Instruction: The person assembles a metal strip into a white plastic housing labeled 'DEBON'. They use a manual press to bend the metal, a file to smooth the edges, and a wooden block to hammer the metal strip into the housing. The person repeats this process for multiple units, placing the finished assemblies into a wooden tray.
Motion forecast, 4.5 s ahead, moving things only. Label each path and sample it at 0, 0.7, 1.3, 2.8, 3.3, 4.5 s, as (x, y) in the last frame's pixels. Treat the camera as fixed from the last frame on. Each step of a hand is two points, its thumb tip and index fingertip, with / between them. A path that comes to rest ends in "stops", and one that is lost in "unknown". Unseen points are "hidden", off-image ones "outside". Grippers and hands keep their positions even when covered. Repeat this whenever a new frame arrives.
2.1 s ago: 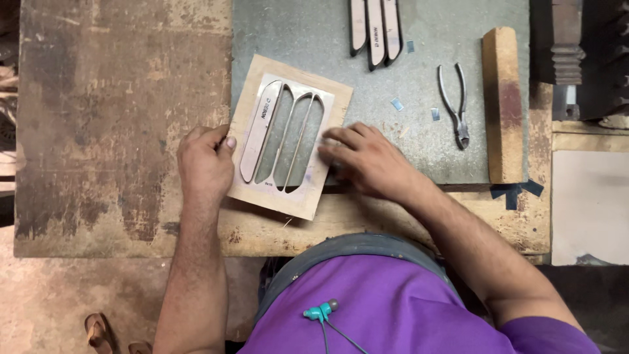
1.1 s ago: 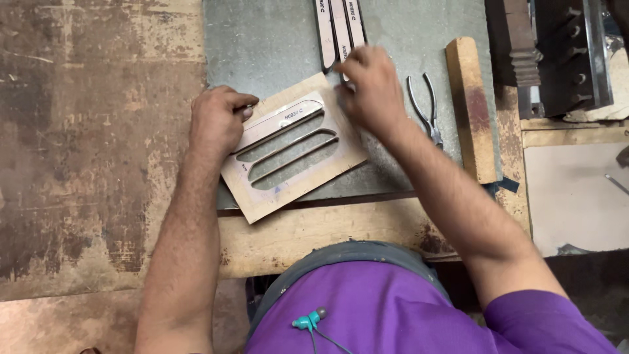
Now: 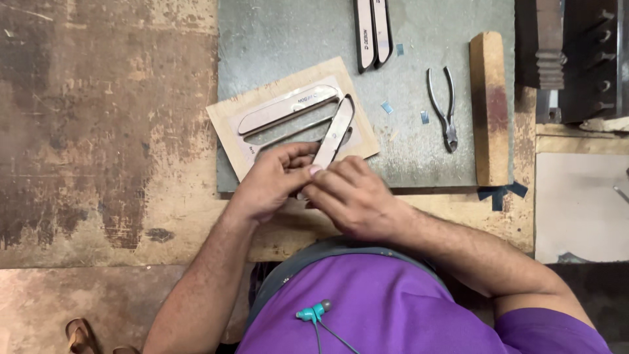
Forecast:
white DEBON bent metal strip with shiny patch: (288, 109) (288, 109) (288, 109) (275, 112) (276, 110) (279, 104)
white DEBON bent metal strip: (330, 143) (325, 169) (319, 167) (310, 165) stops
left hand: (319, 168)/(321, 145) (302, 183)/(301, 186) (286, 172)/(287, 176) (266, 158)/(253, 128) (264, 154)/(251, 129) (247, 143)/(243, 140)
right hand: (323, 193)/(316, 178) (361, 147)/(358, 131) (342, 163)/(340, 157) (331, 108)/(324, 116) (329, 107)/(317, 113) (327, 106)/(333, 99)

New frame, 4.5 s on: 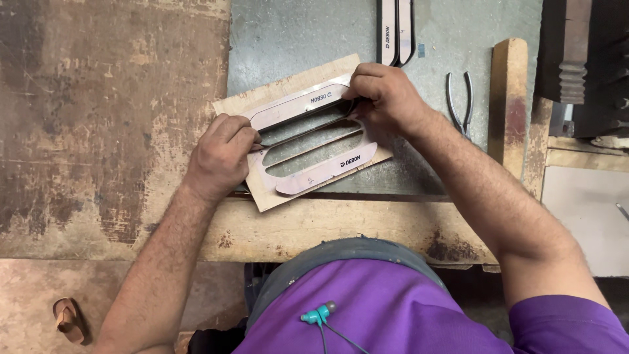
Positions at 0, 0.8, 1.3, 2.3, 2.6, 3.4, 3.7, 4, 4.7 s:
long wooden block: (508, 110) (508, 110) (479, 129) (414, 128) (589, 99) (518, 51) (460, 32) (477, 59) (270, 98)
left hand: (257, 141)/(254, 138) (252, 141)/(257, 137) (251, 144)/(254, 141) (256, 145)/(256, 139) (248, 142)/(252, 141) (250, 147)/(252, 145) (254, 151)/(253, 143) (237, 144)/(234, 130) (230, 162)/(221, 161)
right hand: (343, 106)/(350, 100) (484, 148)/(541, 126) (462, 180)/(493, 142) (425, 187)/(449, 123) (472, 147)/(496, 106) (387, 82)/(412, 38) (386, 77)/(399, 42) (367, 104)/(385, 66) (239, 164)/(227, 123)

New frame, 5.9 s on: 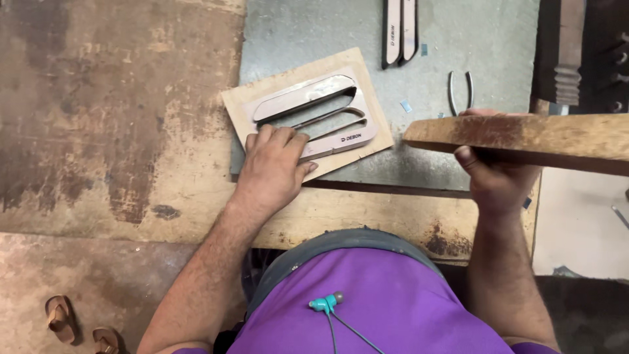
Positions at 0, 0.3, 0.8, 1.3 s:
white DEBON bent metal strip: (329, 144) (334, 148) (282, 60) (318, 107)
long wooden block: (531, 139) (528, 153) (506, 142) (512, 144)
left hand: (311, 167)/(305, 140) (310, 160)/(304, 142) (280, 116)/(269, 98) (291, 132)/(287, 112)
right hand: (458, 146)/(493, 119) (451, 155)/(477, 131) (444, 151)/(465, 130) (445, 150)/(466, 130)

